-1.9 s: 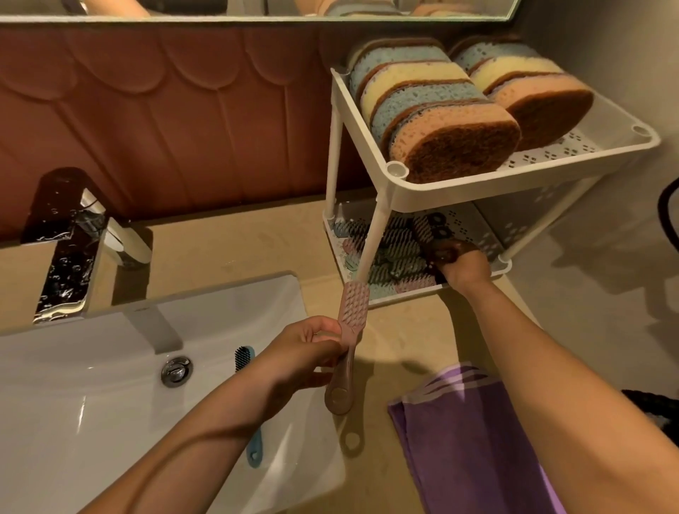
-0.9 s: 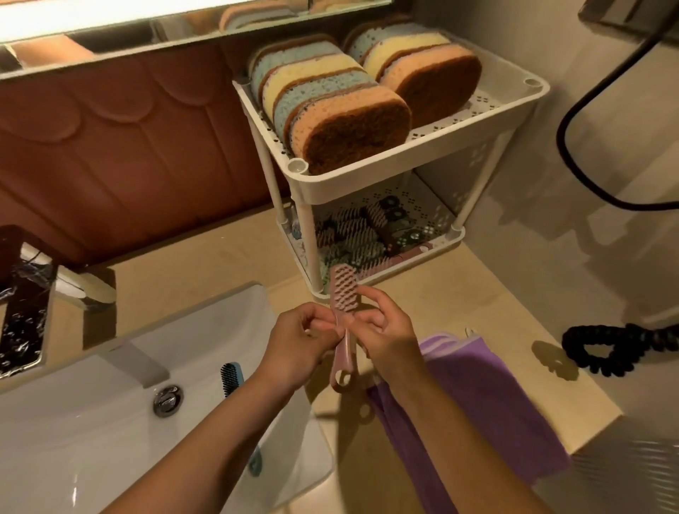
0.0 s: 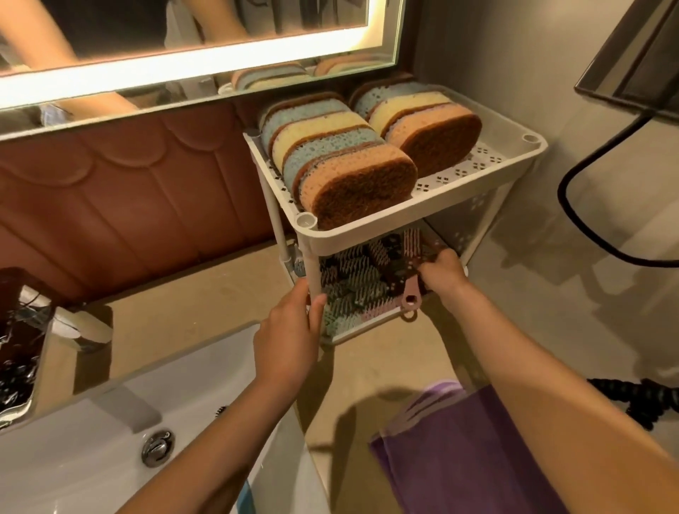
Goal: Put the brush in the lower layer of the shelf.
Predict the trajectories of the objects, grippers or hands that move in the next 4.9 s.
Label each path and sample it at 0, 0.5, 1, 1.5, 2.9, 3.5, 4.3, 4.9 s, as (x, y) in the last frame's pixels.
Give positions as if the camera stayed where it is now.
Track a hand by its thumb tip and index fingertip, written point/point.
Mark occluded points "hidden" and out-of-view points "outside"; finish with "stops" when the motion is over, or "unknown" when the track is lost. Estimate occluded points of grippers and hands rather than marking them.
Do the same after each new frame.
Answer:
pink scrub brush: (412, 273) (401, 269) (399, 264) stops
blue brush with black bristles: (240, 482) (240, 482) (240, 482) (240, 482) (188, 506) (195, 480) (381, 337) (411, 265)
left hand: (322, 290)/(321, 282) (321, 292)/(315, 295) (319, 291)/(314, 291) (281, 433)/(280, 439) outside outside (314, 364)/(307, 344) (326, 283)/(317, 276)
right hand: (414, 261)/(417, 246) (398, 258)/(402, 246) (396, 270)/(402, 257) (324, 395)/(319, 385) outside/(180, 512) (174, 490)/(216, 436) (373, 345)/(392, 311) (401, 265)/(418, 251)

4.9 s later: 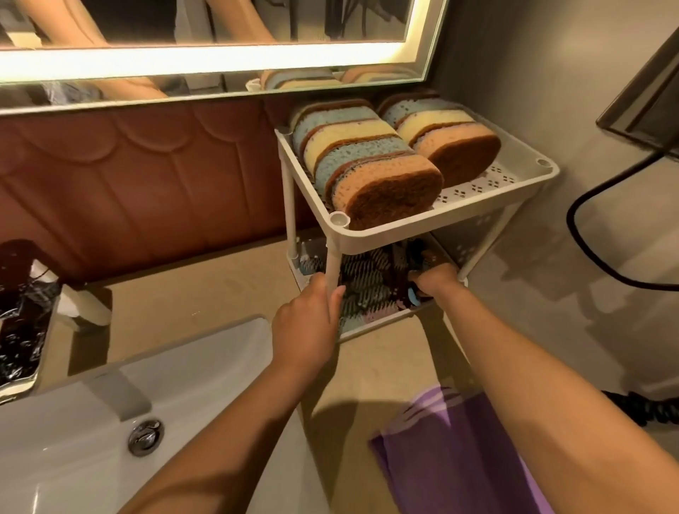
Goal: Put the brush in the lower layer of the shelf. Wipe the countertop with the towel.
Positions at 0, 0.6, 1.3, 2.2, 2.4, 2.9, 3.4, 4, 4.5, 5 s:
purple towel: (456, 461) (456, 461) (456, 461) (458, 478) (458, 479) (454, 422) (448, 362) (406, 375) (355, 414) outside
left hand: (342, 281)/(331, 275) (342, 283)/(333, 277) (343, 423)/(338, 424) (437, 502)/(432, 461) (449, 473)/(436, 424) (445, 423)/(432, 388) (439, 363)/(429, 337) (395, 367)/(392, 330) (341, 417)/(332, 373) outside/(324, 467)
right hand: (405, 271)/(422, 259) (411, 283)/(426, 277) (435, 450)/(421, 433) (466, 457)/(486, 414) (463, 453)/(476, 408) (457, 394)/(473, 374) (448, 336)/(461, 325) (405, 347)/(416, 333) (348, 388)/(362, 352) (347, 511)/(368, 437)

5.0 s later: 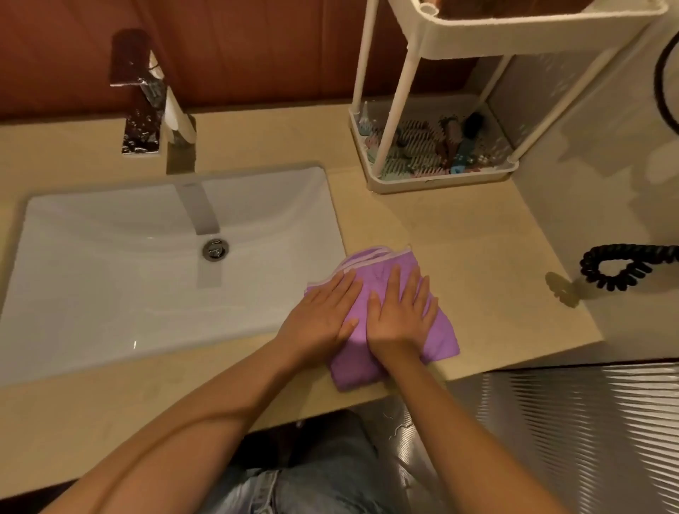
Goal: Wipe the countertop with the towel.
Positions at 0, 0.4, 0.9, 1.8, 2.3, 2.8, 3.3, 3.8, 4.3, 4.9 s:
purple towel: (380, 316) (306, 370) (200, 399) (77, 435) outside outside outside outside outside outside
left hand: (358, 311)/(359, 272) (286, 366)/(294, 313) (178, 371)/(177, 323) (68, 440)/(57, 373) (8, 444)/outside outside outside outside outside outside
right hand: (374, 294)/(397, 264) (312, 347)/(336, 309) (220, 359)/(232, 349) (112, 408)/(106, 348) (39, 402)/(57, 378) (16, 434)/outside outside outside outside outside

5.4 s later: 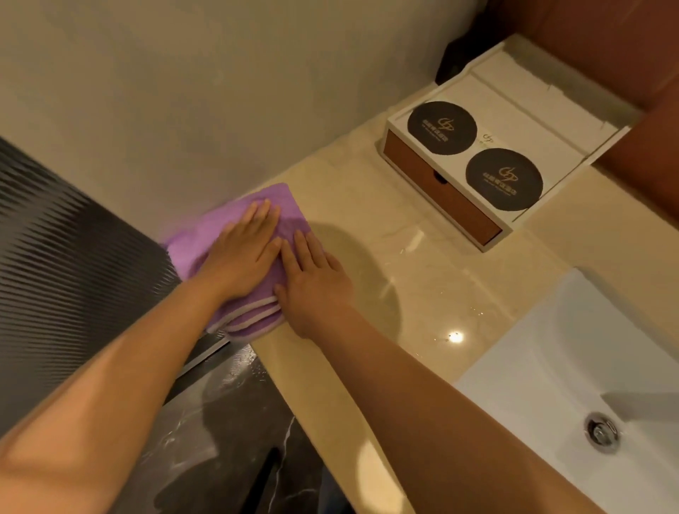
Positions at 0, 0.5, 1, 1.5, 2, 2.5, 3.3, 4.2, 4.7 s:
purple towel: (242, 260) (359, 277) (449, 325) (441, 335) (335, 338) (358, 253) (470, 332) (586, 268) (603, 246)
left hand: (276, 236)/(274, 202) (403, 278)/(414, 240) (502, 333)/(508, 297) (494, 339)/(501, 297) (381, 322)/(371, 277) (402, 239)/(401, 203) (517, 318)/(520, 277) (595, 249)/(581, 213) (605, 224)/(608, 186)
right hand: (276, 277)/(282, 232) (397, 329)/(403, 303) (515, 408)/(502, 389) (491, 363)/(505, 332) (397, 344)/(398, 311) (414, 262)/(415, 246) (554, 373)/(548, 350) (659, 254)/(663, 224) (630, 231)/(647, 211)

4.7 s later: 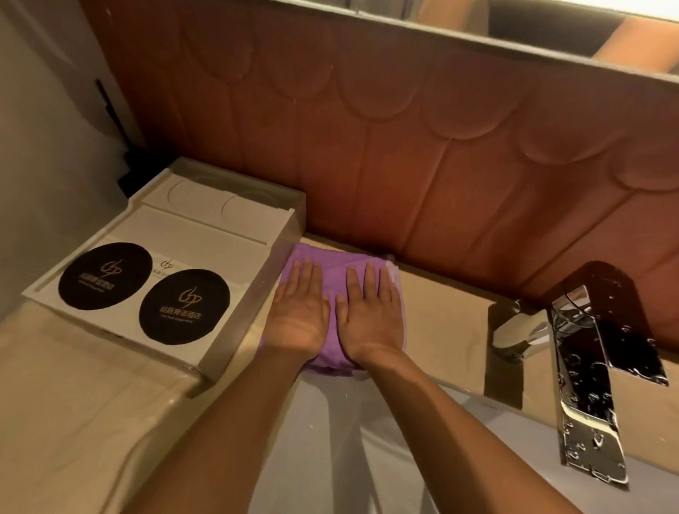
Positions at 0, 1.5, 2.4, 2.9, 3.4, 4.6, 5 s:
purple towel: (334, 307) (464, 386) (607, 398) (657, 409) outside outside outside
left hand: (326, 289)/(313, 255) (456, 418)/(439, 387) (603, 381)/(579, 337) outside/(620, 342) outside/(668, 397) outside outside
right hand: (338, 290)/(351, 263) (479, 433)/(504, 381) (613, 383)/(626, 351) (672, 391)/(671, 358) outside outside outside

